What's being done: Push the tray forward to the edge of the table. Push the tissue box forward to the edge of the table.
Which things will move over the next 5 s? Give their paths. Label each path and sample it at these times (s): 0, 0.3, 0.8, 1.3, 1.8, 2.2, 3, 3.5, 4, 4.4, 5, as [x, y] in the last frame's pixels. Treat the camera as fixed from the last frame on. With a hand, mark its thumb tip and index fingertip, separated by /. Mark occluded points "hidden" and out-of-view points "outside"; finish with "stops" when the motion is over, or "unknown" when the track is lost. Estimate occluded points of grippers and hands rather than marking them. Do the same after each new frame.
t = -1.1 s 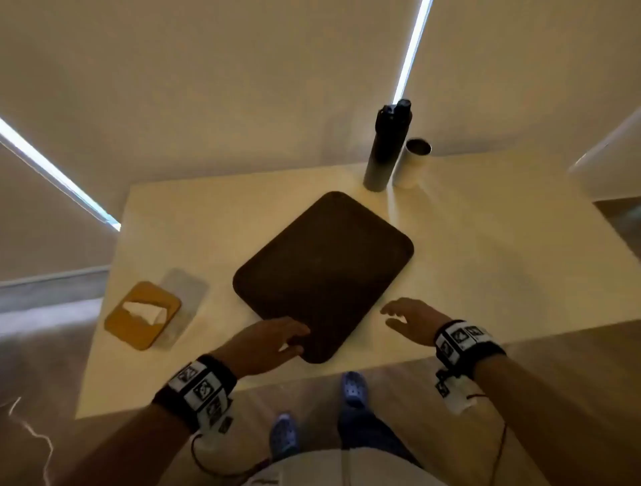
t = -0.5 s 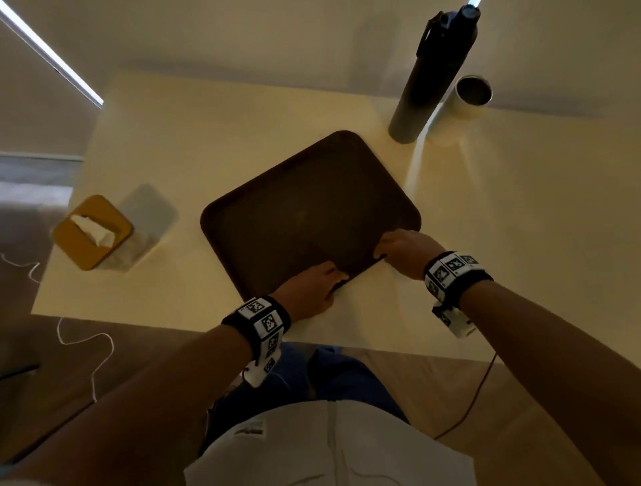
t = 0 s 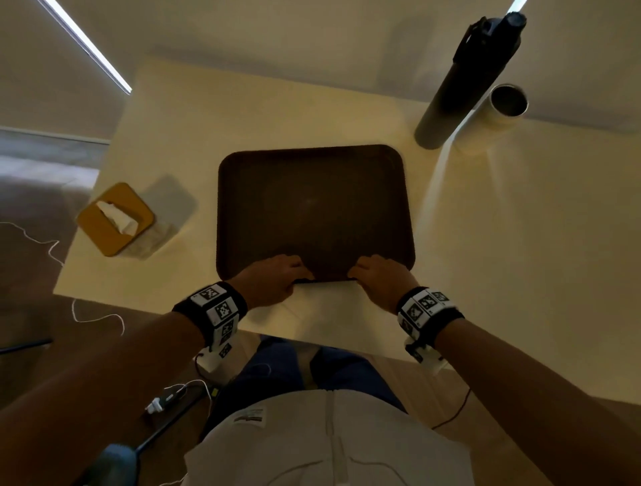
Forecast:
dark brown tray: [314, 212] [299, 192] [297, 194] [301, 181] [305, 150] [304, 150] [305, 152] stops
tissue box with yellow-brown lid: [116, 218] [116, 218] [116, 218] [116, 218] [116, 218] [116, 218] [116, 218] [116, 218] [116, 218] [116, 218] [129, 223]
left hand: [292, 282]/[313, 273] [265, 257]/[279, 242] [228, 247]/[205, 197] [232, 232]/[207, 194] [235, 199]/[213, 159] [234, 197]/[212, 158] [234, 197]/[211, 159] [234, 197]/[211, 158] [173, 186]/[153, 148] [103, 250]/[74, 196] [90, 255]/[102, 190]
right hand: [366, 282]/[350, 273] [330, 265]/[328, 255] [348, 273]/[386, 241] [350, 255]/[386, 231] [351, 226]/[385, 202] [349, 223]/[385, 199] [348, 220]/[385, 198] [349, 221]/[385, 197] [273, 172]/[286, 145] [152, 227]/[155, 189] [127, 246]/[148, 198]

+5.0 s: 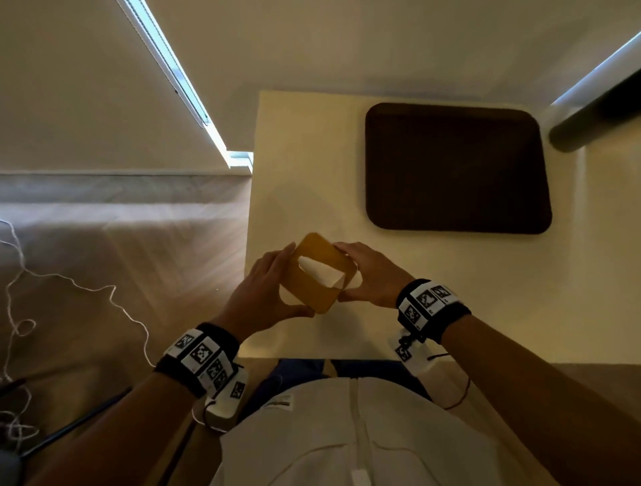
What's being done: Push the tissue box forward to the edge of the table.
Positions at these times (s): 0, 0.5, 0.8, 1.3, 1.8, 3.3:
tissue box with yellow-brown lid: [317, 273] [316, 189] [306, 114] [307, 114] [307, 114] [309, 106]
left hand: [313, 316]/[292, 244] [307, 229]/[293, 164] [297, 149]/[283, 94] [301, 143]/[286, 96] [291, 143]/[292, 96] [293, 138]/[282, 94]
right hand: [337, 299]/[335, 244] [336, 221]/[335, 168] [323, 145]/[328, 96] [322, 142]/[329, 99] [288, 151]/[335, 122] [315, 142]/[330, 103]

